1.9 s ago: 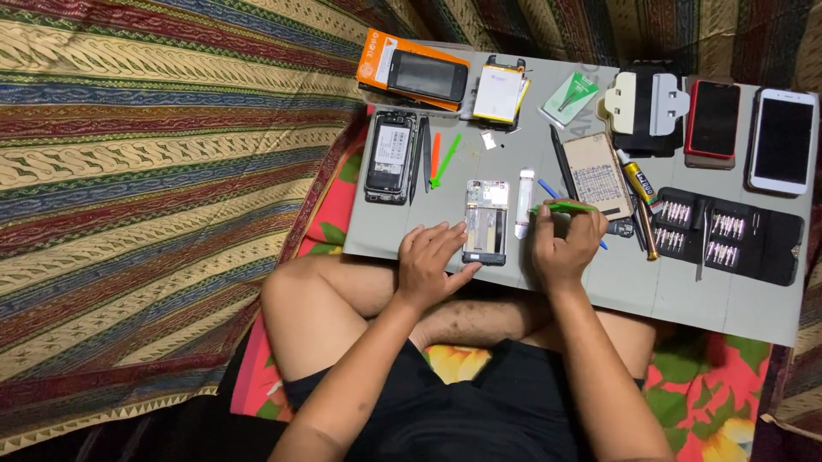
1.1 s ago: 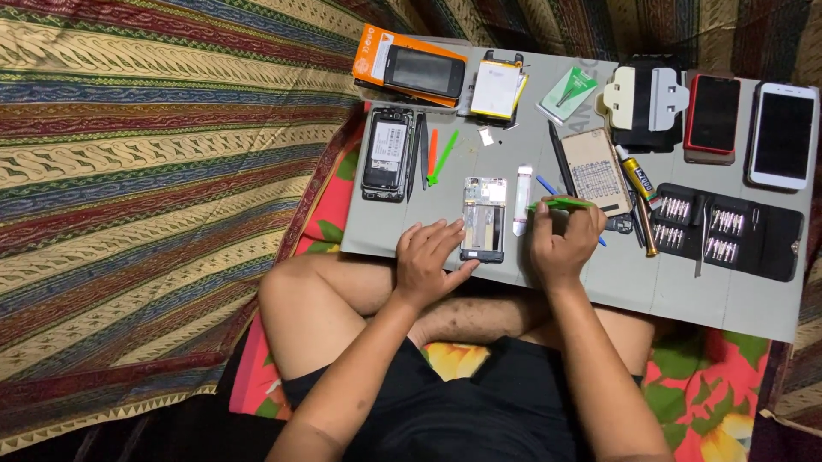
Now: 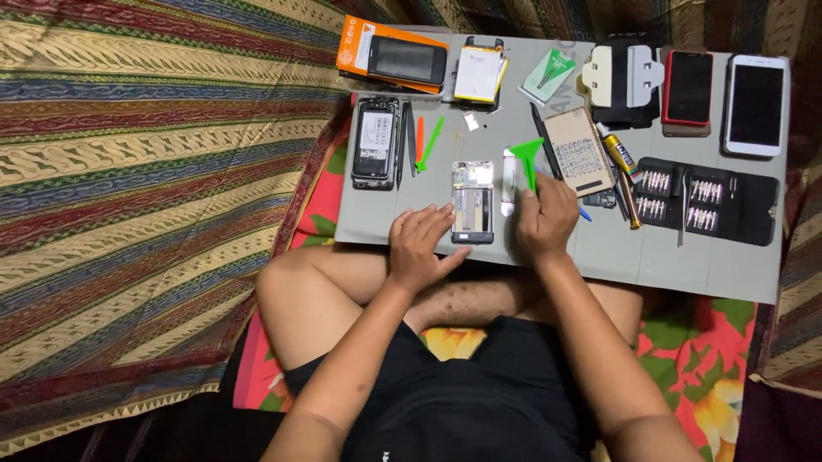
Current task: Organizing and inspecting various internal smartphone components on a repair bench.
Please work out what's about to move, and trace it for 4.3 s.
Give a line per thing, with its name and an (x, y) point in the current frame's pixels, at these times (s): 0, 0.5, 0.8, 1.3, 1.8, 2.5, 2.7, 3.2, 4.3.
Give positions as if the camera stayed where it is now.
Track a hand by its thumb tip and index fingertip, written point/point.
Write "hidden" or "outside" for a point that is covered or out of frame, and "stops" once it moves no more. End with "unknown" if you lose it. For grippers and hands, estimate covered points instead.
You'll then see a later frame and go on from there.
green plastic scraper tool: (529, 167) (481, 158) (464, 166) (445, 178) (451, 175) (463, 158) (456, 150) (464, 148) (491, 180)
left hand: (473, 247)/(455, 217) (469, 250)/(455, 223) (430, 235)/(412, 211) (414, 231)/(393, 205) (416, 231)/(396, 206) (418, 232)/(404, 208) (419, 232)/(405, 208) (419, 232)/(407, 211) (426, 230)/(415, 204)
right hand: (527, 188)/(524, 173) (488, 166)/(492, 158) (468, 180)/(477, 173) (446, 194)/(459, 188) (450, 192)/(463, 188) (471, 172)/(477, 167) (459, 164)/(466, 159) (472, 165)/(477, 155) (478, 186)/(481, 183)

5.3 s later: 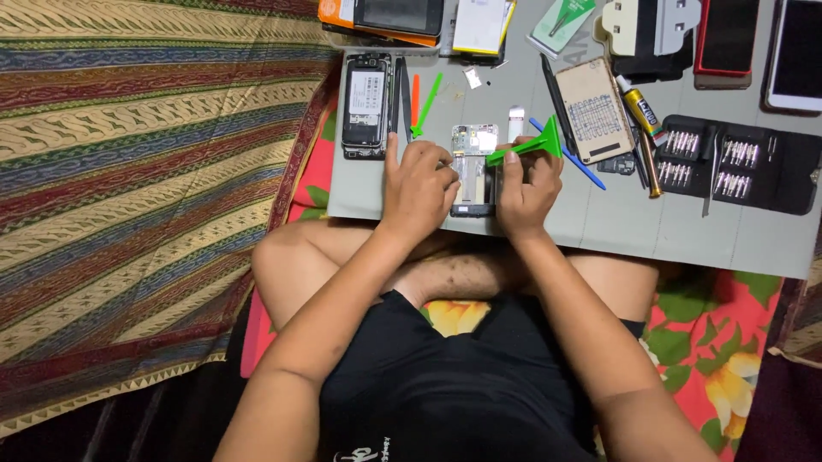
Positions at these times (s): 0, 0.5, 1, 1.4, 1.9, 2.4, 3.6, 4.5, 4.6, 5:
green plastic scraper tool: (527, 148) (532, 149) (530, 152) (529, 153) (526, 154) (525, 156) (499, 155) (479, 185) stops
left hand: (456, 183)/(451, 182) (464, 165)/(460, 157) (460, 105)/(449, 97) (444, 180)/(443, 176) (455, 179)/(450, 185) (452, 158)/(449, 161) (465, 219)/(440, 175) (468, 220)/(448, 173) stops
right hand: (513, 152)/(516, 142) (513, 153)/(518, 144) (513, 156)/(519, 146) (509, 158)/(516, 146) (507, 158)/(514, 149) (507, 160)/(515, 149) (500, 166)/(507, 158) (484, 181)/(494, 180) stops

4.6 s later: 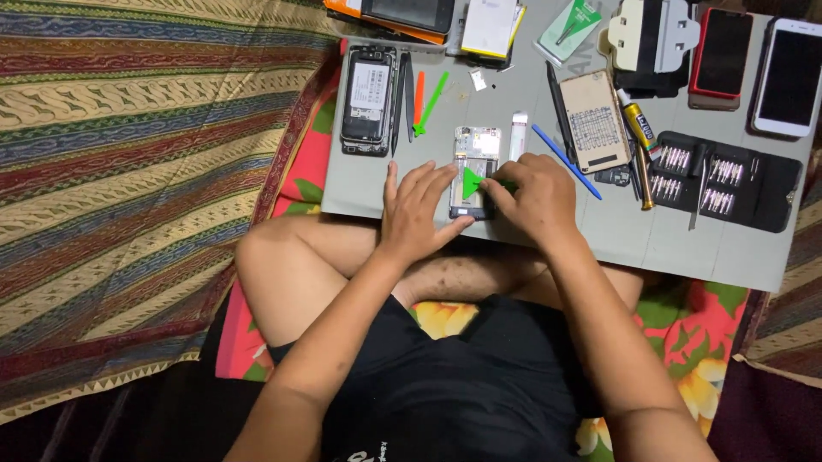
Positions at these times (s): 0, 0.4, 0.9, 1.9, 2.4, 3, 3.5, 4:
green plastic scraper tool: (484, 184) (484, 185) (476, 182) (498, 119) (498, 112) (508, 109) (518, 133) (539, 105)
left hand: (474, 219)/(456, 169) (475, 220)/(457, 169) (475, 218)/(457, 169) (449, 178)/(432, 148) (478, 82)/(477, 77) (473, 93)/(473, 59) (482, 117)/(490, 69) (539, 169)/(525, 88)
right hand: (490, 181)/(499, 179) (492, 178)/(498, 178) (485, 179)/(491, 179) (503, 129)/(509, 122) (509, 118)/(510, 112) (518, 116)/(521, 114) (532, 151)/(521, 152) (551, 124)/(546, 125)

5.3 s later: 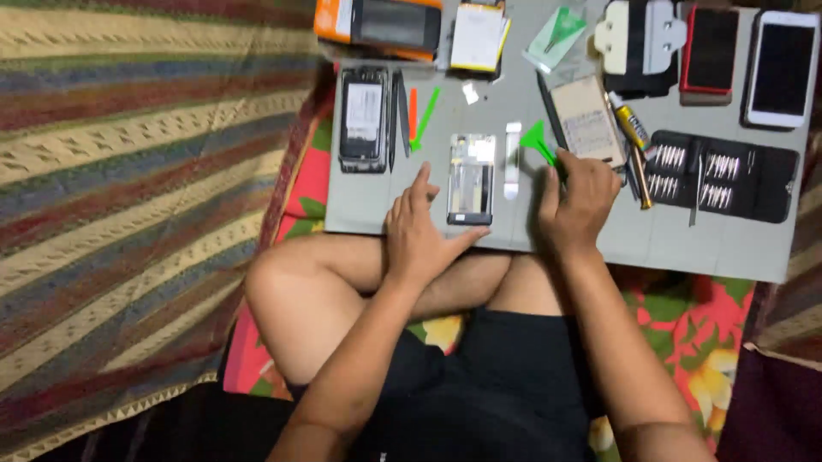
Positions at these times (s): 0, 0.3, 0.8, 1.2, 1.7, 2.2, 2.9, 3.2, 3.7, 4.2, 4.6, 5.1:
green plastic scraper tool: (543, 149) (539, 161) (560, 161) (492, 161) (480, 188) (503, 122) (584, 154) (564, 159) (518, 168) (500, 165) stops
opened phone chassis with empty battery bay: (471, 180) (477, 187) (447, 184) (414, 158) (416, 153) (430, 157) (487, 178) (494, 171) (496, 159) stops
left hand: (485, 235)/(426, 165) (502, 234)/(453, 162) (461, 219)/(425, 171) (425, 196)/(393, 169) (425, 189)/(395, 161) (438, 196)/(407, 165) (497, 213)/(471, 189) (513, 218)/(478, 172) (478, 205)/(464, 181) (482, 196)/(469, 178) (483, 198)/(470, 179) (481, 200)/(468, 173)
right hand: (548, 166)/(555, 150) (545, 174)/(546, 167) (561, 178)/(567, 172) (494, 178)/(501, 183) (484, 211)/(491, 212) (511, 139)/(513, 135) (584, 172)/(593, 154) (575, 168)/(577, 158) (532, 177)/(529, 167) (515, 172)/(510, 167) (508, 178)/(504, 170) (520, 178)/(509, 173)

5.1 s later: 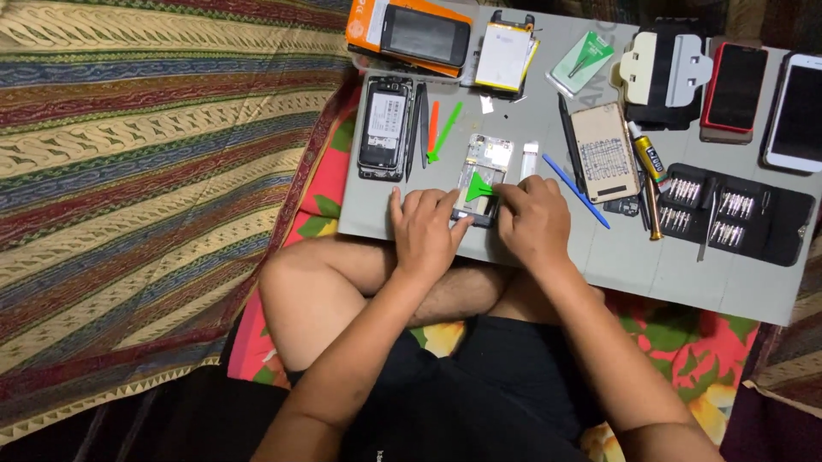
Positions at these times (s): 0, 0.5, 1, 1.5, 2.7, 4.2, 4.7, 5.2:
green plastic scraper tool: (488, 190) (478, 191) (478, 197) (475, 193) (472, 191) (515, 178) (535, 160) (539, 160)
left hand: (469, 221)/(455, 194) (469, 225)/(459, 188) (470, 225)/(460, 189) (470, 225)/(459, 190) (468, 224)/(458, 188) (508, 154)/(513, 154) (491, 156)/(494, 157) (459, 135)/(472, 110)
right hand: (508, 199)/(497, 193) (498, 206)/(490, 201) (499, 211)/(491, 203) (496, 209)/(490, 204) (493, 203)/(478, 192) (516, 188)/(521, 174) (535, 177)/(539, 164) (540, 170)/(546, 161)

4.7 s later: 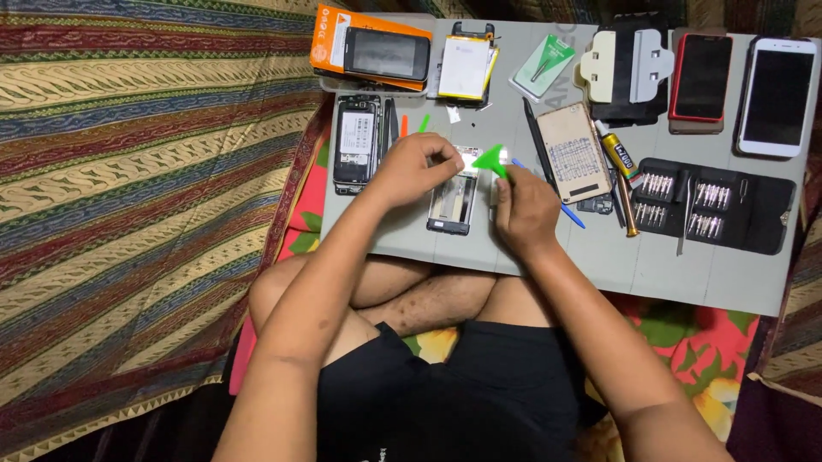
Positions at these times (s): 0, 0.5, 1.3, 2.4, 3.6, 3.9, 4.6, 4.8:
green plastic scraper tool: (496, 166) (500, 166) (497, 201) (443, 223) (446, 223) (447, 223) (456, 216) (446, 232)
left hand: (454, 164)/(458, 165) (425, 144)/(436, 119) (436, 230)/(423, 203) (427, 237)/(427, 206) (428, 239)/(427, 208) (428, 238)/(427, 208) (372, 207)/(365, 181) (388, 221)/(382, 206)
right hand: (496, 183)/(501, 169) (501, 175)/(506, 166) (485, 192)/(498, 195) (435, 212)/(443, 224) (437, 211)/(446, 225) (438, 209)/(447, 223) (446, 206)/(453, 212) (432, 221)/(439, 228)

